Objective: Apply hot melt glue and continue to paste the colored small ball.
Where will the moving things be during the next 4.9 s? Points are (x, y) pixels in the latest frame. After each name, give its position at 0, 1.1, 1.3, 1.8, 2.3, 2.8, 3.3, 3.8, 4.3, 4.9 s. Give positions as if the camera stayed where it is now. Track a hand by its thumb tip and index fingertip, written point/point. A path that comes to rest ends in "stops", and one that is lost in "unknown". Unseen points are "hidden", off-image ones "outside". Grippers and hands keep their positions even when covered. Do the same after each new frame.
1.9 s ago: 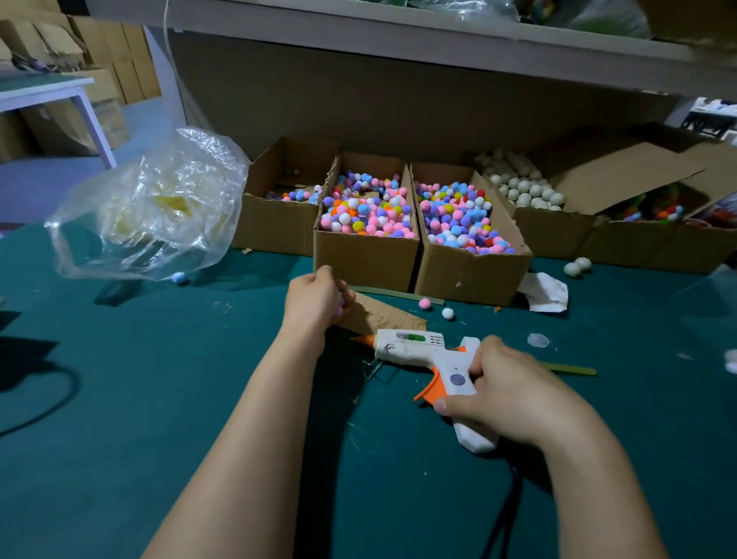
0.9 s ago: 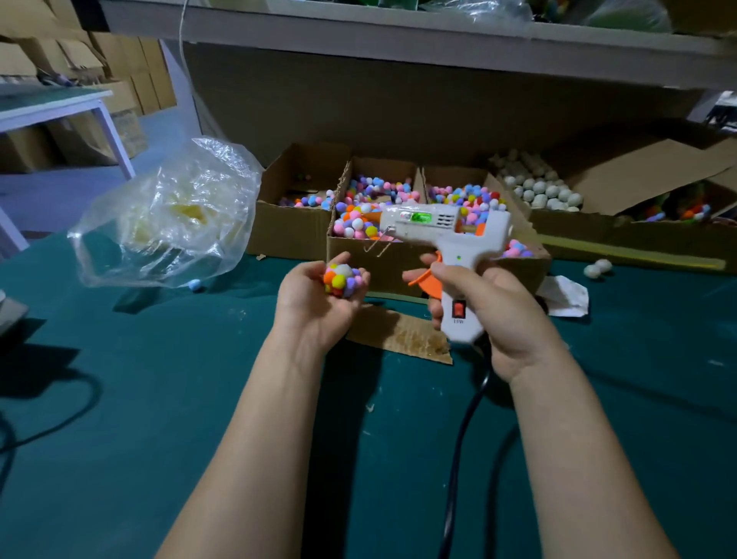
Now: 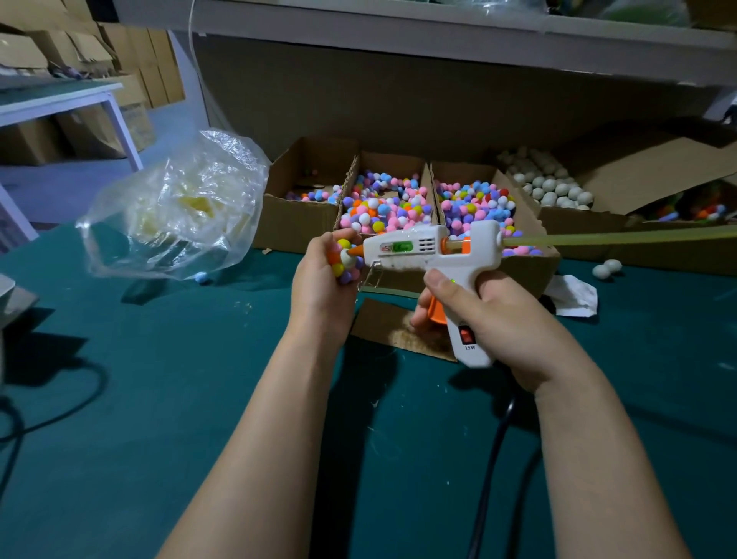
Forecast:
multicolored pom-pom cluster ball: (347, 260) (339, 254) (338, 253) (341, 253) (345, 254) (344, 255) (341, 256) (339, 255) (336, 254) (331, 255)
left hand: (333, 240)/(358, 232) (331, 234)/(345, 228) (324, 231)/(340, 227) (324, 230)/(347, 227) (330, 233)/(346, 227) (333, 236)/(345, 229) (327, 240)/(337, 228) (326, 238)/(334, 229) (325, 234)/(333, 230) (315, 236)/(334, 231)
right hand: (427, 265)/(416, 300) (430, 269)/(424, 306) (424, 275)/(421, 313) (418, 276)/(415, 312) (424, 266)/(422, 306) (419, 275)/(423, 314) (418, 273)/(422, 314) (417, 272)/(419, 310) (420, 270)/(421, 312) (416, 268)/(408, 300)

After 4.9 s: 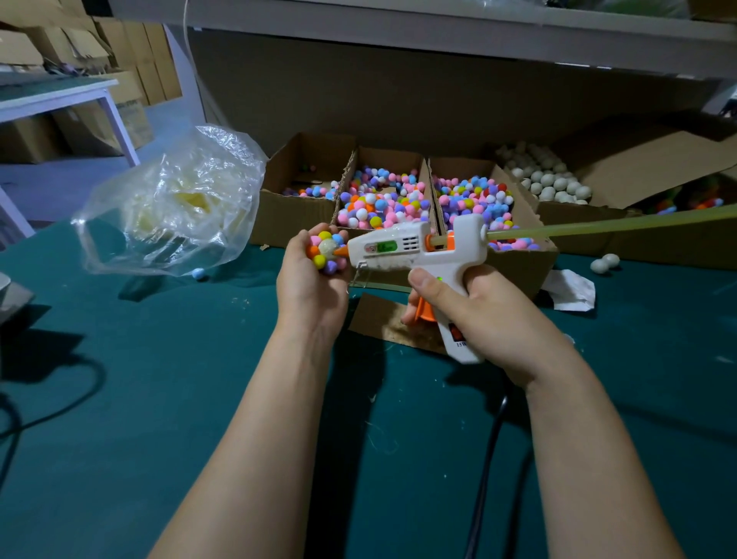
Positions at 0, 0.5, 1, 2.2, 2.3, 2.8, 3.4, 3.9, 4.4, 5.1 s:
white and orange hot glue gun: (436, 260) (440, 258) (443, 255) (464, 324) (459, 332) (414, 330) stops
multicolored pom-pom cluster ball: (328, 250) (330, 251) (334, 250) (325, 250) (329, 250) (342, 249) (342, 260) (347, 260) (363, 260) (369, 269)
pink pom-pom: hidden hidden hidden hidden hidden hidden hidden (388, 209) (383, 249) (381, 259)
left hand: (312, 231)/(331, 226) (315, 230)/(334, 224) (320, 230)/(339, 223) (310, 229)/(328, 223) (314, 229)/(334, 223) (326, 231)/(348, 226) (336, 236)/(352, 227) (342, 235)/(358, 228) (359, 238)/(373, 229) (370, 246)/(381, 241)
right hand: (412, 262)/(405, 294) (417, 258)/(412, 292) (416, 254)/(413, 292) (445, 314)/(455, 351) (443, 324)/(472, 366) (410, 227)/(406, 224) (398, 225)/(406, 210) (388, 203)/(382, 192) (381, 245)/(380, 233) (383, 251)/(380, 244)

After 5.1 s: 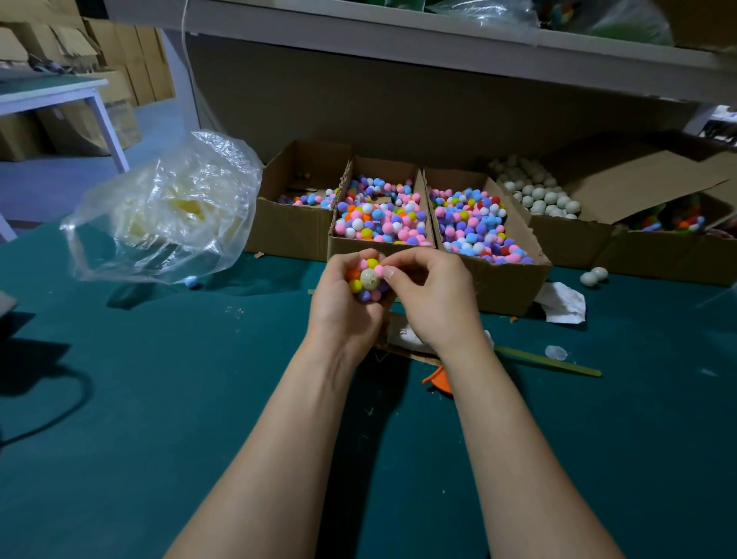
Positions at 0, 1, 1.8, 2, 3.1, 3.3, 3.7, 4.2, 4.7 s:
multicolored pom-pom cluster ball: (367, 280) (345, 275) (349, 275) (352, 274) (356, 281) (358, 280) (355, 282) (348, 281) (343, 278)
pink pom-pom: (379, 271) (356, 262) (360, 262) (363, 262) (369, 269) (369, 270) (369, 272) (360, 269) (354, 265)
left hand: (368, 257)/(380, 252) (337, 252)/(350, 246) (340, 255)/(355, 247) (342, 254)/(357, 247) (355, 258)/(372, 252) (358, 259)/(373, 252) (356, 260)/(370, 248) (342, 255)/(358, 251) (334, 251)/(353, 250)
right hand: (382, 263)/(378, 256) (372, 218)/(382, 228) (372, 264)/(379, 261) (371, 273)/(368, 263) (370, 275)/(367, 266) (370, 276)/(368, 271) (373, 278)/(366, 262) (396, 231)/(394, 223) (406, 218)/(399, 206)

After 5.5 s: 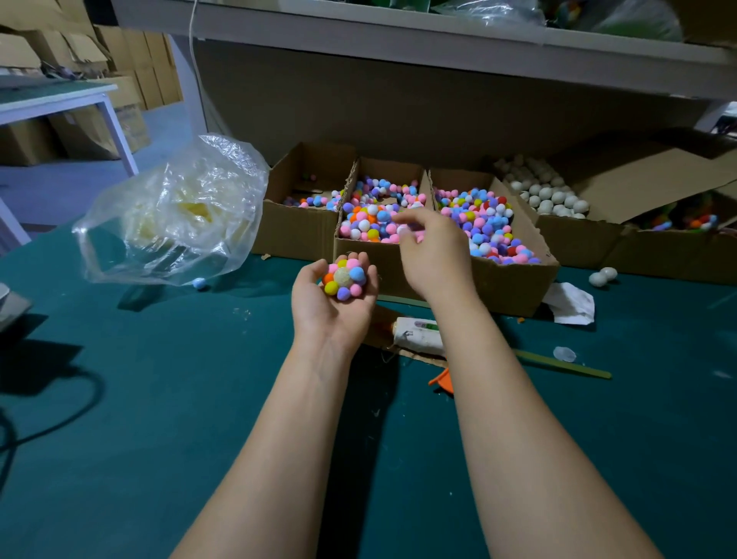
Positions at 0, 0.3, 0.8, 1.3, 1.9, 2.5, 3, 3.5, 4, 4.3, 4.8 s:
multicolored pom-pom cluster ball: (343, 279) (343, 279) (346, 280) (354, 277) (359, 277) (363, 278) (377, 276) stops
pink pom-pom: (354, 265) (352, 265) (355, 266) (364, 263) (370, 263) (375, 266) (390, 266) (384, 268) (384, 270) (393, 265) (388, 272)
light blue pom-pom: (357, 274) (357, 274) (360, 275) (367, 271) (374, 274) (377, 276) (393, 274) (382, 277) (381, 279) (391, 274) (381, 280)
orange pom-pom: hidden hidden (386, 239) (371, 280) (369, 283) (371, 286) (386, 283) (370, 281) (369, 283) (379, 278) (367, 281)
purple pom-pom: hidden hidden hidden hidden hidden hidden hidden hidden hidden (487, 251) (401, 264)
left hand: (336, 255)/(356, 253) (335, 255)/(358, 254) (339, 257)/(357, 256) (343, 258)/(361, 250) (355, 257)/(366, 250) (356, 258)/(367, 249) (351, 252)/(383, 249) (358, 256)/(380, 248) (359, 257)/(380, 250) (367, 257)/(385, 249) (355, 253)/(387, 249)
right hand: (402, 225)/(392, 210) (365, 227)/(376, 228) (389, 234)/(377, 226) (369, 278)/(368, 268) (366, 279)/(373, 266) (379, 276)/(377, 252) (392, 271)/(393, 265) (468, 239)/(482, 228) (468, 244)/(460, 248) (484, 247)/(479, 236) (400, 261)/(397, 248)

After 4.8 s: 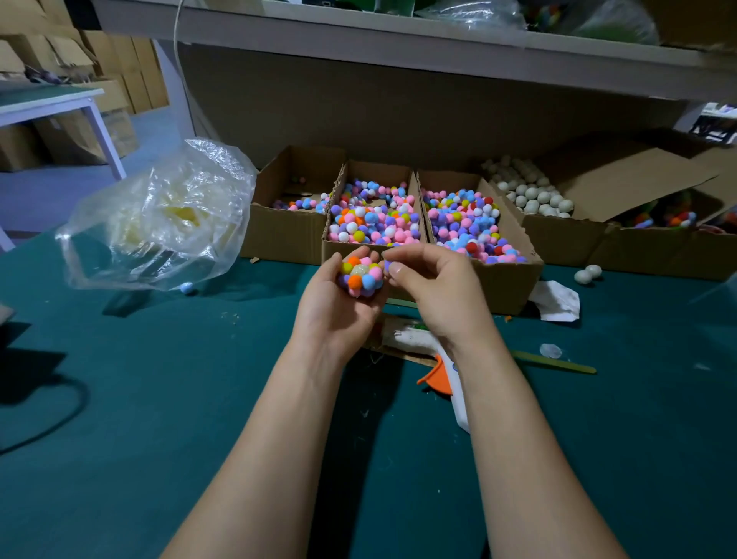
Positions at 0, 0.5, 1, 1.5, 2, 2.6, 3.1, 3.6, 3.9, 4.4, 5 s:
pink pom-pom: (375, 273) (371, 278) (366, 283) (362, 281) (360, 287) (363, 282) (366, 277) (362, 278) (358, 281) stops
light blue pom-pom: (368, 281) (381, 278) (354, 282) (350, 281) (348, 286) (358, 274) (353, 273) stops
orange pom-pom: (355, 282) (370, 272) (344, 272) (339, 272) (340, 276) (344, 269) (347, 263) (348, 261) (358, 257) (357, 257) (353, 261)
purple pom-pom: (387, 265) (398, 268) (388, 266) (366, 267) (359, 276) (369, 269) (369, 267) (371, 270) (370, 277) (370, 278) (364, 282)
red pom-pom: hidden hidden (471, 248) (471, 248) (471, 248) (471, 248) hidden hidden hidden (376, 268) (367, 272)
left hand: (342, 255)/(374, 251) (362, 258)/(381, 252) (336, 249)/(374, 250) (332, 248)/(374, 248) (336, 253)/(372, 260) (347, 243)/(385, 252) (337, 244)/(366, 246) (347, 254)/(374, 254) (357, 250)/(383, 248) (352, 253)/(377, 251) (349, 256)/(373, 256)
right hand: (387, 261)/(383, 249) (395, 263)/(393, 254) (386, 265)/(384, 251) (370, 266)/(367, 254) (359, 278)/(358, 268) (368, 271)/(371, 257) (444, 232)/(447, 215) (467, 221)/(466, 221) (388, 250)/(395, 248) (379, 264)/(377, 259) (366, 271)/(368, 269)

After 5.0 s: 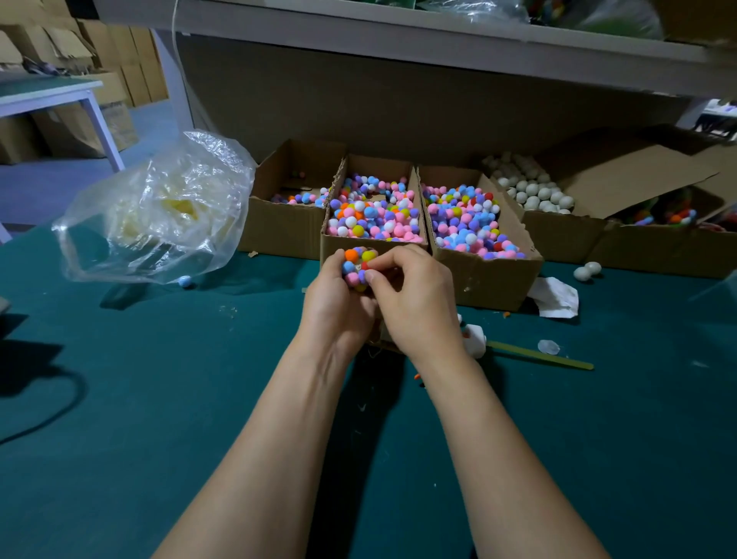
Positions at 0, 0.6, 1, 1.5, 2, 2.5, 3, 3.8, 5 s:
light blue pom-pom: (349, 267) (351, 265) (354, 264) (359, 265) (357, 253) (354, 256) (361, 255) (356, 255) hidden
orange pom-pom: (351, 256) (356, 253) (359, 254) (365, 255) (368, 249) (365, 252) (373, 250) hidden hidden
red pom-pom: (365, 266) (375, 266) (377, 265) (381, 270) (373, 268) (369, 274) (376, 275) (354, 279) hidden
pink pom-pom: hidden hidden hidden (469, 243) (416, 231) (387, 354) stops
left hand: (348, 250)/(372, 251) (354, 251)/(373, 238) (355, 255)/(375, 245) (361, 258)/(373, 253) (351, 242)/(375, 246) (345, 246)/(378, 250) (346, 247)/(381, 248) (339, 245)/(369, 249) (351, 244)/(368, 251)
right hand: (365, 266)/(367, 263) (442, 228)/(451, 254) (466, 237)/(458, 246) (459, 236)/(462, 228) (424, 225)/(422, 212) (378, 259)/(371, 250) (382, 259)/(381, 253) (359, 267)/(361, 261) (361, 270)/(359, 264)

